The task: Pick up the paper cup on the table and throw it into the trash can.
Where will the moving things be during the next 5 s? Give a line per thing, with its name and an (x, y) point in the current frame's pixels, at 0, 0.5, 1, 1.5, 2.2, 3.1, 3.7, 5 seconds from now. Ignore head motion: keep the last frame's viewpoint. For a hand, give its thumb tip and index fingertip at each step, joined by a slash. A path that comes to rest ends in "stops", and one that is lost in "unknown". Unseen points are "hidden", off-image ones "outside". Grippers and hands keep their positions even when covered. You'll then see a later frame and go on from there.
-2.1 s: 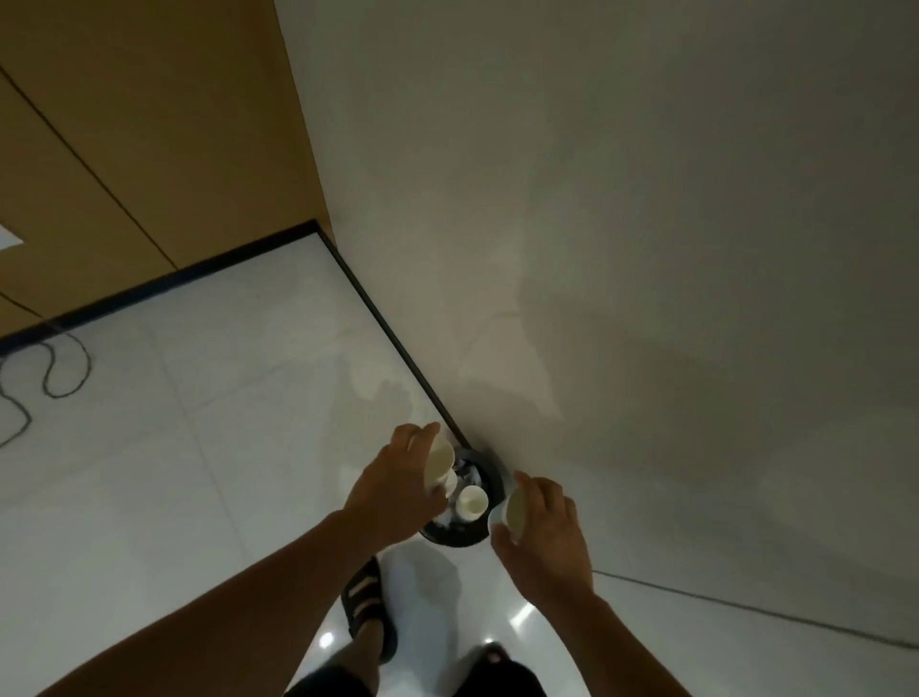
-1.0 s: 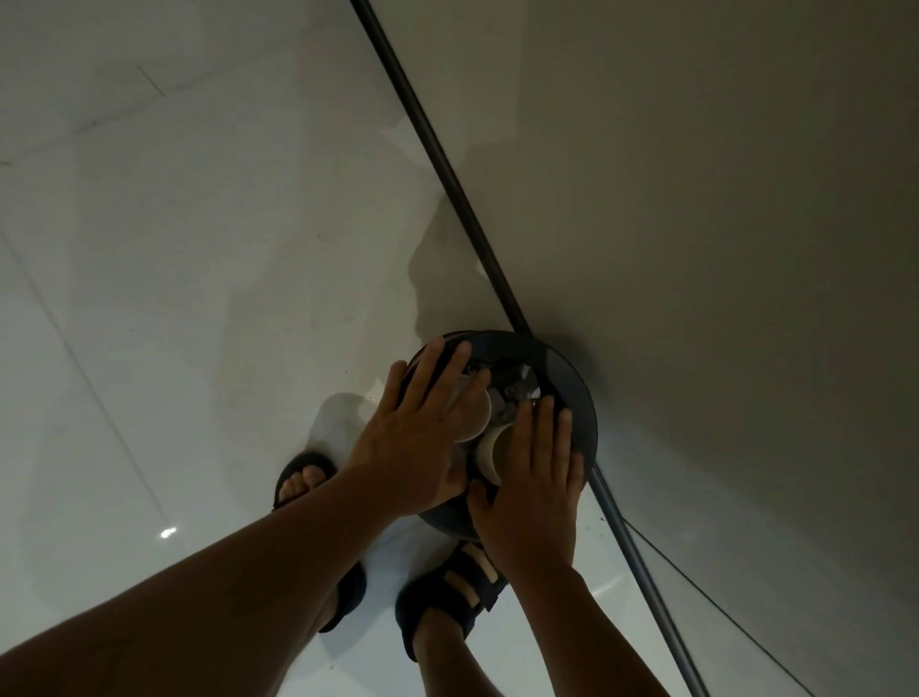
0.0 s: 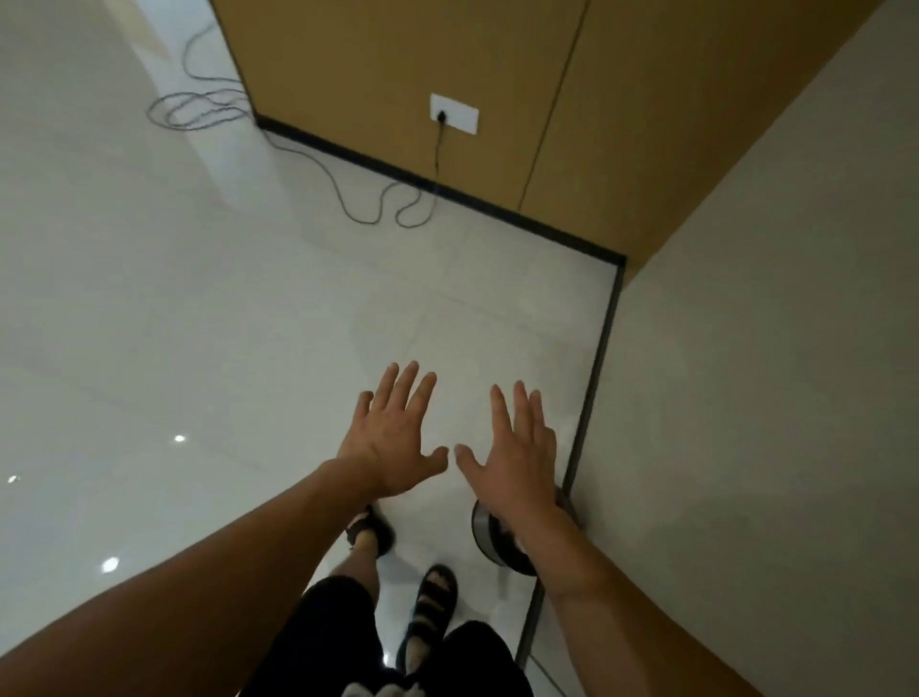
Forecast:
left hand: (450, 444)/(427, 365) outside unknown
right hand: (458, 440)/(499, 382) outside outside unknown

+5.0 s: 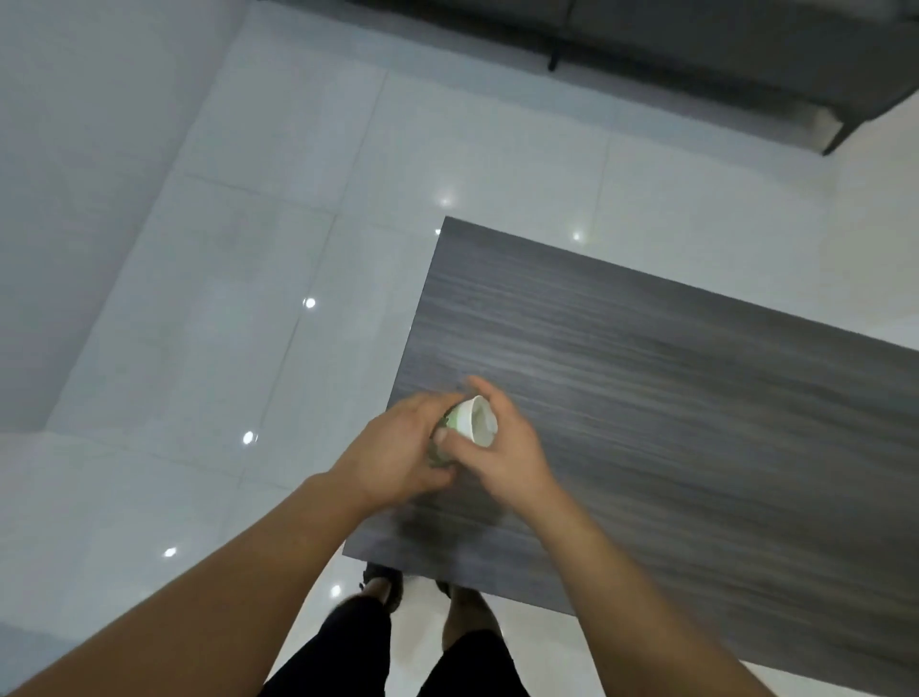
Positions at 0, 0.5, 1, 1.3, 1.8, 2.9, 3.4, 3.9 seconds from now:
white paper cup: (467, 427) (628, 557) outside outside hidden hidden hidden hidden
left hand: (460, 465)/(470, 400) (632, 638)/(662, 501) outside unknown
right hand: (436, 440)/(464, 378) outside/(781, 629) outside unknown

